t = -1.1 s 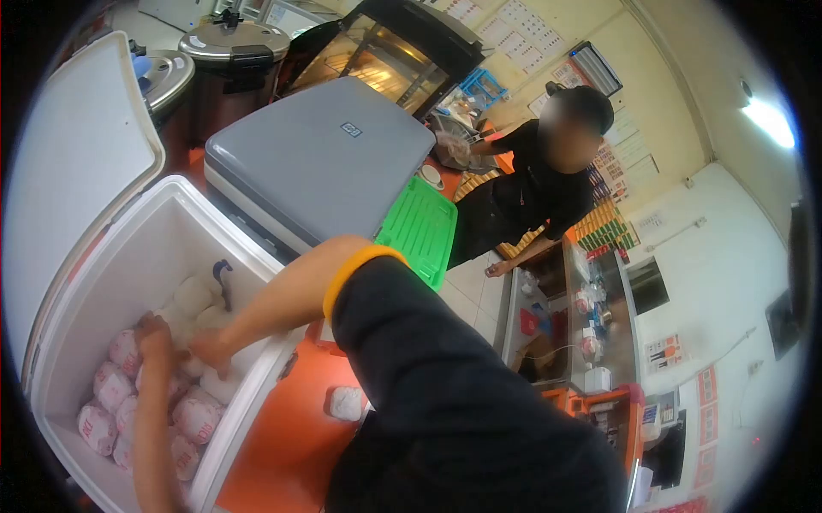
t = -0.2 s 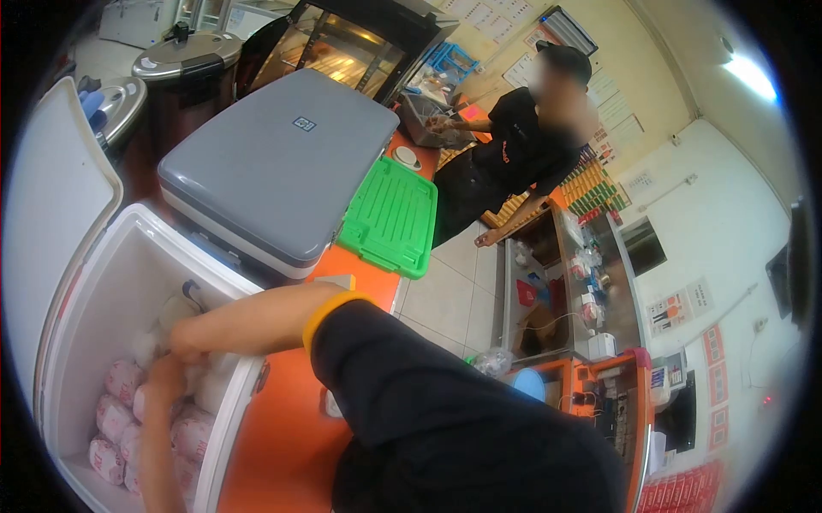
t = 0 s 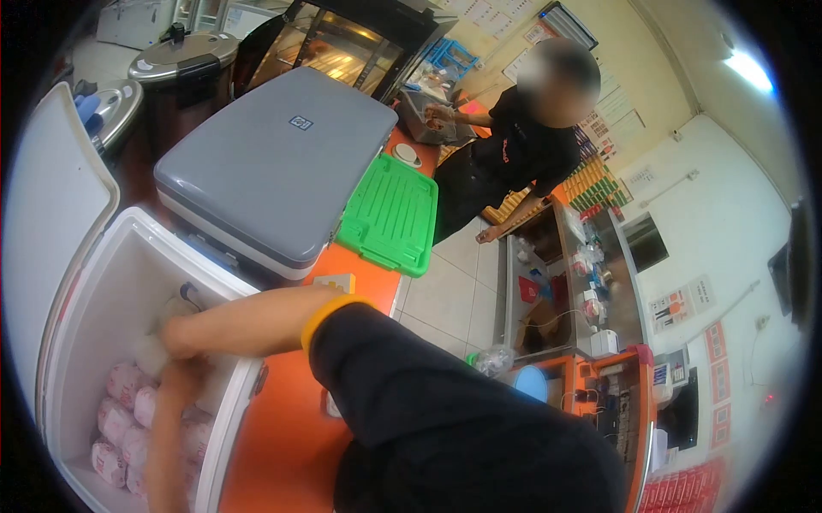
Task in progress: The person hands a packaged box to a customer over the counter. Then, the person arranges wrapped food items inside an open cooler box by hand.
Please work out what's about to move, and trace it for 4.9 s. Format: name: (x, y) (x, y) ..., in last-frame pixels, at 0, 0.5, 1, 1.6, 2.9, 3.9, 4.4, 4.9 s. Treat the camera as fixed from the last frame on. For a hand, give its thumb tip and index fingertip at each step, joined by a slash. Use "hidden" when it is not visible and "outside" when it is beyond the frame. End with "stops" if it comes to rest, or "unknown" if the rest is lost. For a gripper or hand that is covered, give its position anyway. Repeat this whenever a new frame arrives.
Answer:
white wrapped food ball: (331, 404) (331, 404) (331, 404) (331, 404) (331, 404) (345, 412) (137, 363) (168, 329)
left hand: (203, 372)/(203, 372) (213, 370)/(212, 356) (214, 359)/(208, 338) (204, 355)/(193, 329) (177, 333)/(176, 311) (190, 355)/(185, 336) outside/(129, 504) outside/(134, 508)
right hand: (204, 353)/(200, 351) (158, 345)/(152, 337) (142, 366)/(133, 354) (119, 302)/(113, 306) (144, 305)/(135, 309) (351, 415)/(330, 410) (169, 395)/(140, 368) (181, 331)/(161, 321)

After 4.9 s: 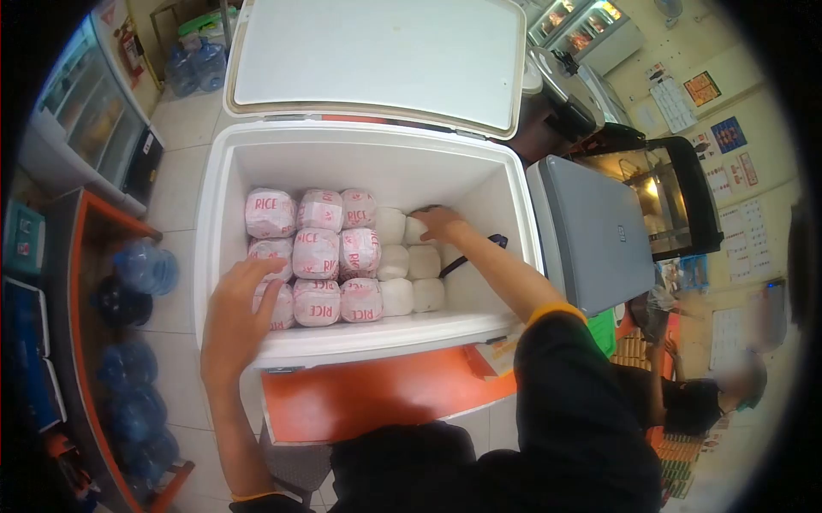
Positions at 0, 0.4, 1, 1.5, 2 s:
left hand: (274, 283)/(276, 263) (274, 285)/(280, 264) (328, 54)/(356, 14) outside outside
right hand: (425, 243)/(417, 219) (428, 232)/(412, 215) (475, 369)/(461, 353) (465, 490)/(462, 485) (442, 506)/(440, 502)

